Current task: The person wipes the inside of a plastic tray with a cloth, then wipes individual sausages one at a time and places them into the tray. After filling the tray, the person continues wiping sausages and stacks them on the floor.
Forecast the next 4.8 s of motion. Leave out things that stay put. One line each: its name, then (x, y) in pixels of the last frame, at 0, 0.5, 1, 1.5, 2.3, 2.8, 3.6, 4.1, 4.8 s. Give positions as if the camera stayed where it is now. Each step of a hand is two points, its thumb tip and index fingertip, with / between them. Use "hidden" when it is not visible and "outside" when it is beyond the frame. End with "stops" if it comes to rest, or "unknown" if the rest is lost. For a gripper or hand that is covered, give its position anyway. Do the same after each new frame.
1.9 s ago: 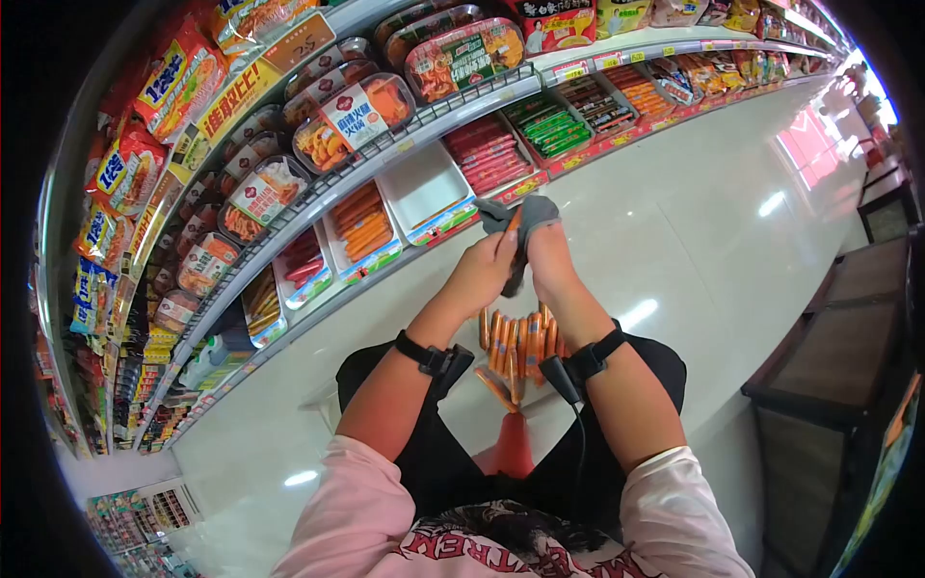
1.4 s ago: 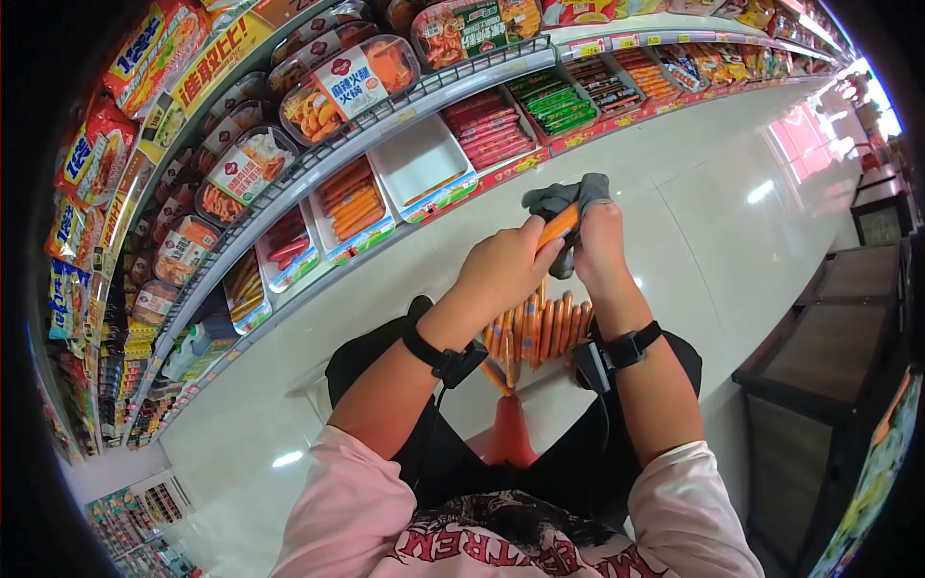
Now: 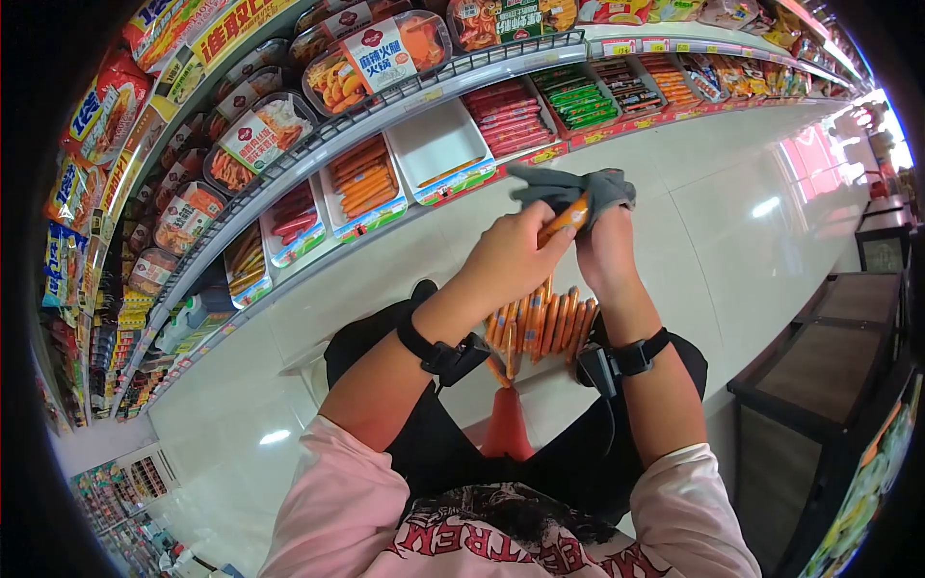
gray glove cloth: (585, 189) (613, 195) (597, 192) (609, 195) (537, 224) (588, 245) (570, 247) (560, 260) (576, 269)
orange sausage: (565, 220) (581, 221) (574, 191) (592, 204) (490, 191) (419, 168) (468, 150) stops
left hand: (571, 233)/(553, 235) (576, 242)/(539, 255) (559, 223)/(525, 224) (574, 236)/(560, 224) (468, 145)/(488, 157) (390, 175)/(399, 181) (452, 209)/(450, 206) (474, 201)/(471, 189) (468, 167)/(453, 156)
right hand: (603, 178)/(589, 182) (622, 168)/(607, 180) (618, 169)/(575, 166) (621, 171)/(597, 177) (527, 247)/(528, 251) (586, 251)/(582, 266) (567, 262)/(571, 275) (559, 279)/(563, 292) (575, 287)/(586, 301)

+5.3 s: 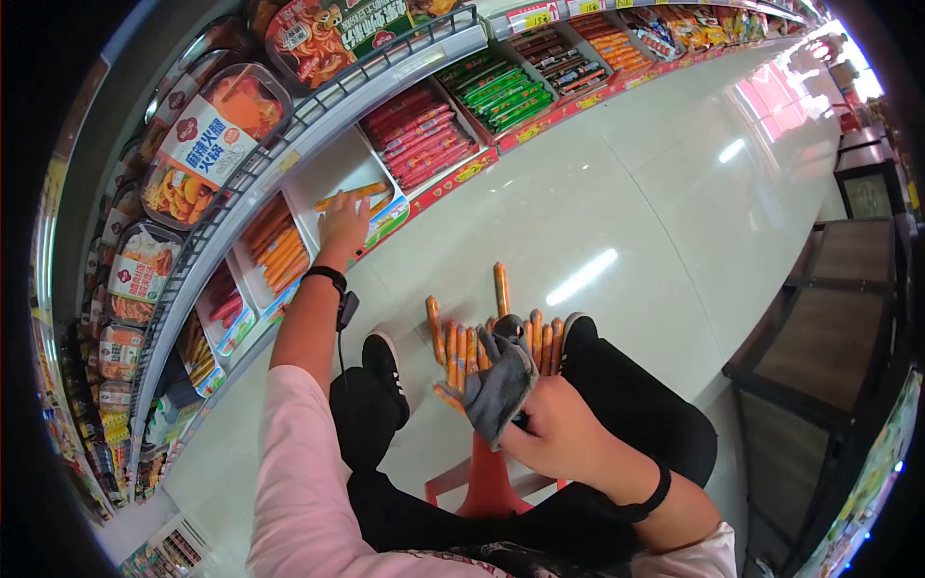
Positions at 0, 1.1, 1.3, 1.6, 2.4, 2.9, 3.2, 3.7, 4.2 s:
gray glove cloth: (499, 387) (492, 388) (493, 390) (487, 392) (503, 401) (461, 414) (470, 386) (489, 391) (470, 383)
white plastic tray: (344, 188) (344, 188) (344, 188) (344, 188) (344, 188) (344, 188) (344, 188) (344, 188) (346, 207)
orange sausage: (366, 218) (366, 218) (366, 218) (366, 218) (366, 218) (366, 218) (366, 218) (366, 218) (368, 239)
orange sausage: (354, 195) (367, 206) (367, 206) (368, 203) (364, 212) (364, 212) (364, 212) (364, 212) (363, 236)
left hand: (366, 200)/(352, 192) (386, 230)/(356, 209) (386, 230)/(356, 210) (392, 222)/(379, 199) (451, 333)/(443, 336) (423, 281)/(413, 284) (330, 219)/(349, 222) (345, 241)/(360, 243) (332, 258)/(354, 267)
right hand: (494, 426)/(505, 424) (488, 427)/(504, 425) (489, 428)/(507, 426) (486, 438)/(508, 435) (506, 445)/(518, 438) (473, 450)/(489, 444) (477, 425)/(494, 410) (494, 428)/(508, 423) (473, 413)/(482, 408)

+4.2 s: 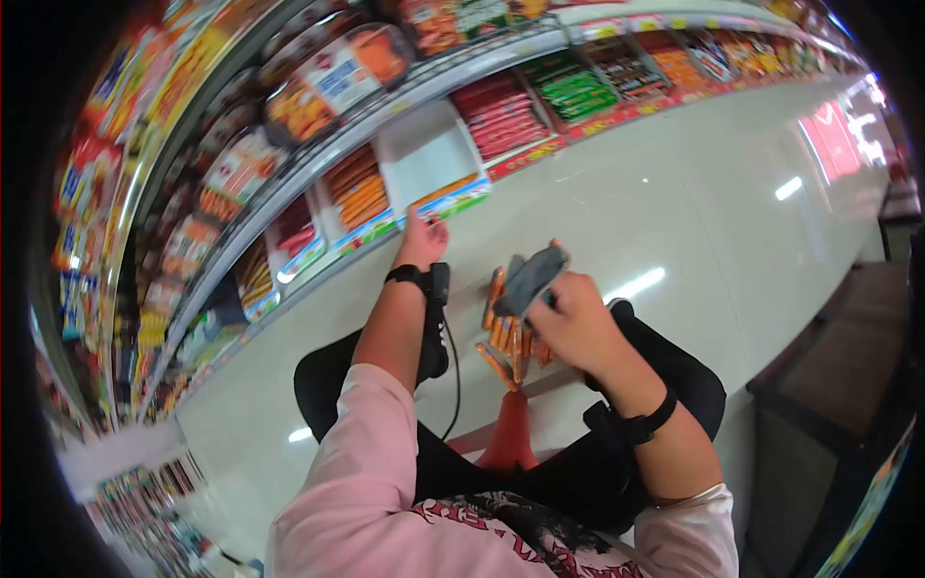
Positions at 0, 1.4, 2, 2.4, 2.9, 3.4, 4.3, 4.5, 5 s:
gray glove cloth: (529, 279) (476, 295) (450, 295) (500, 302) (582, 313) (596, 321) (465, 230) (470, 234) (506, 213)
white plastic tray: (431, 162) (434, 299) (437, 279) (450, 270) (439, 263) stops
orange sausage: (447, 191) (429, 341) (428, 318) (436, 308) stops
orange sausage: (444, 186) (430, 332) (429, 309) (439, 298) stops
orange sausage: (494, 296) (494, 296) (494, 296) (494, 296) (494, 296) (494, 290) (473, 243) (486, 255) (491, 239)
left hand: (412, 202)/(430, 213) (411, 333)/(417, 340) (410, 315)/(417, 320) (419, 314)/(416, 318) (504, 297)/(492, 299) (498, 311)/(490, 309) (463, 284)/(466, 292) (478, 288)/(474, 293) (472, 294)/(458, 284)
right hand: (528, 303)/(534, 306) (472, 293)/(473, 276) (457, 297)/(453, 297) (500, 315)/(495, 299) (569, 347)/(569, 338) (590, 351)/(595, 356) (490, 225)/(463, 223) (519, 206)/(507, 203) (520, 186)/(494, 194)

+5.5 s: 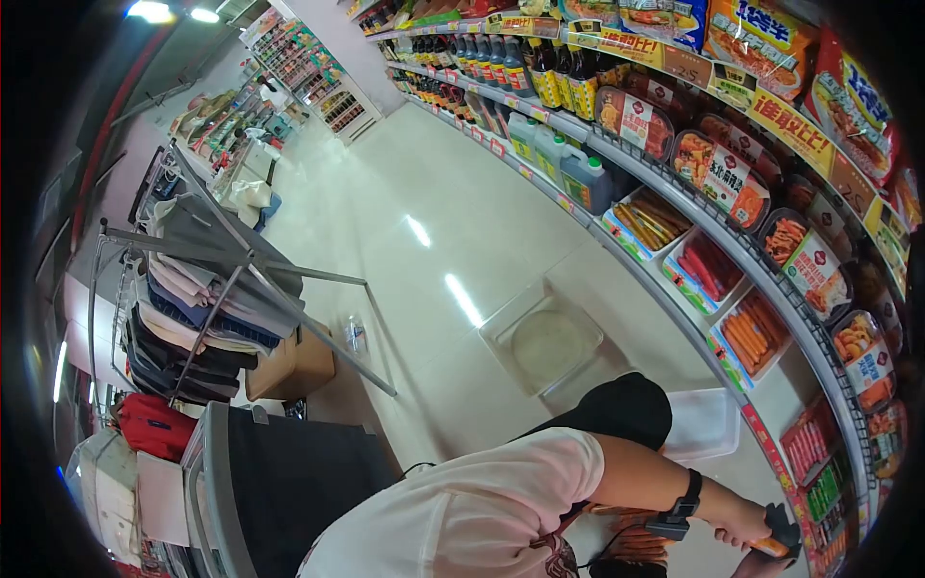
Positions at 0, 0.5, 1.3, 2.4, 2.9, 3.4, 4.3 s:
gray glove cloth: (782, 529) (785, 520) (783, 519) (774, 524) (782, 524) (758, 523) (731, 541)
orange sausage: (769, 546) (777, 538) (793, 513) (777, 478) (791, 520) (729, 471) (674, 436)
left hand: (761, 538)/(739, 550) (766, 530)/(747, 527) (762, 520)/(769, 500) (798, 448)/(787, 452) (788, 505)/(764, 517) (728, 476)/(717, 476) (679, 424)/(681, 421)
right hand: (801, 544)/(796, 520) (803, 541)/(800, 511) (780, 519)/(775, 509) (789, 530)/(788, 517) (784, 523)/(780, 513) (750, 528)/(744, 529) (721, 559)/(722, 559)

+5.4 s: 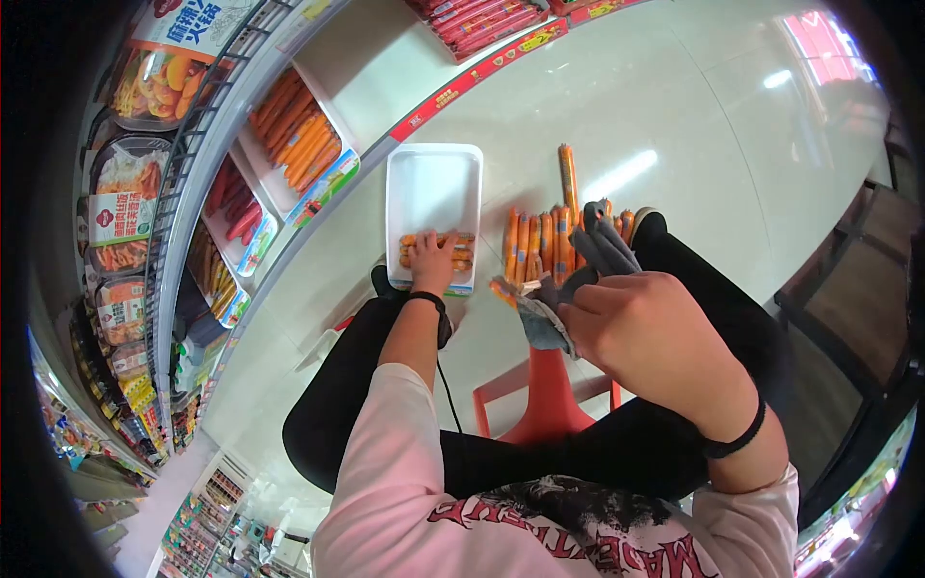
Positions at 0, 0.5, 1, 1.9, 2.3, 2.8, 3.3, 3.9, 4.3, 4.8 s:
gray glove cloth: (564, 289) (574, 281) (610, 301) (562, 340) (488, 398) (553, 357) (595, 162) (612, 201) (509, 246) (482, 297)
white plastic tray: (434, 214) (437, 218) (419, 238) stops
orange sausage: (457, 266) (410, 261) (426, 271) stops
orange sausage: (458, 254) (410, 251) (422, 263) stops
orange sausage: (504, 295) (504, 295) (504, 295) (492, 281) (508, 293) (391, 163) (577, 213) (468, 155) (546, 156) (420, 249)
left hand: (448, 262)/(452, 235) (449, 251)/(447, 240) (540, 311)/(536, 313) (515, 310)/(515, 309) (492, 319)/(495, 321) (376, 276)/(378, 235) (560, 290)/(519, 290) (429, 301)/(432, 271) (523, 312)/(489, 295) (422, 288)/(418, 336)
right hand: (598, 335)/(594, 326) (602, 337)/(596, 326) (628, 353)/(632, 348) (600, 367)/(603, 349) (520, 397)/(501, 361) (718, 299)/(515, 274) (657, 109)/(567, 110) (710, 104)/(585, 90) (512, 203)/(500, 206) (476, 334)/(485, 274)

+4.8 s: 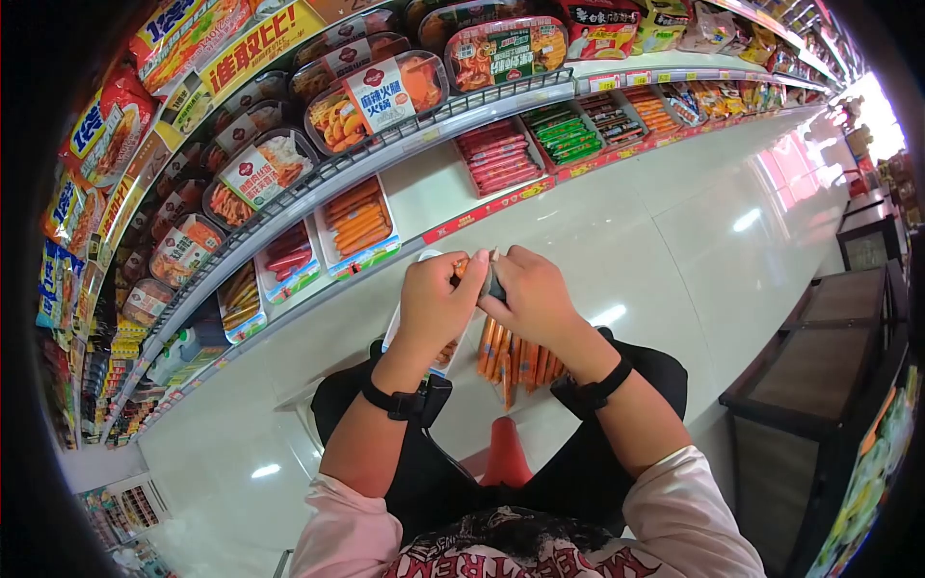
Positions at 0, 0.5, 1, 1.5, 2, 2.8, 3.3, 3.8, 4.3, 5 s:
gray glove cloth: (493, 282) (493, 283) (513, 296) (520, 283) (498, 298) (494, 346) (509, 356) (529, 336) (551, 332) (553, 331)
orange sausage: (462, 269) (428, 256) (463, 250) (450, 257) (453, 270) (439, 311) (436, 323) stops
left hand: (480, 253)/(464, 287) (368, 219)/(393, 241) (389, 215)/(402, 259) (469, 240)/(469, 270) (468, 272)/(460, 254) (451, 346)/(448, 334) (440, 328)/(443, 320) (450, 333)/(450, 313) (448, 342)/(447, 318) (453, 334)/(452, 319)
right hand: (486, 300)/(496, 272) (490, 295)/(497, 266) (542, 236)/(509, 253) (532, 233)/(507, 263) (490, 283)/(512, 288) (507, 360)/(521, 353) (517, 365)/(533, 368) (522, 376)/(531, 379) (535, 377)/(536, 381) (538, 391)/(538, 383)

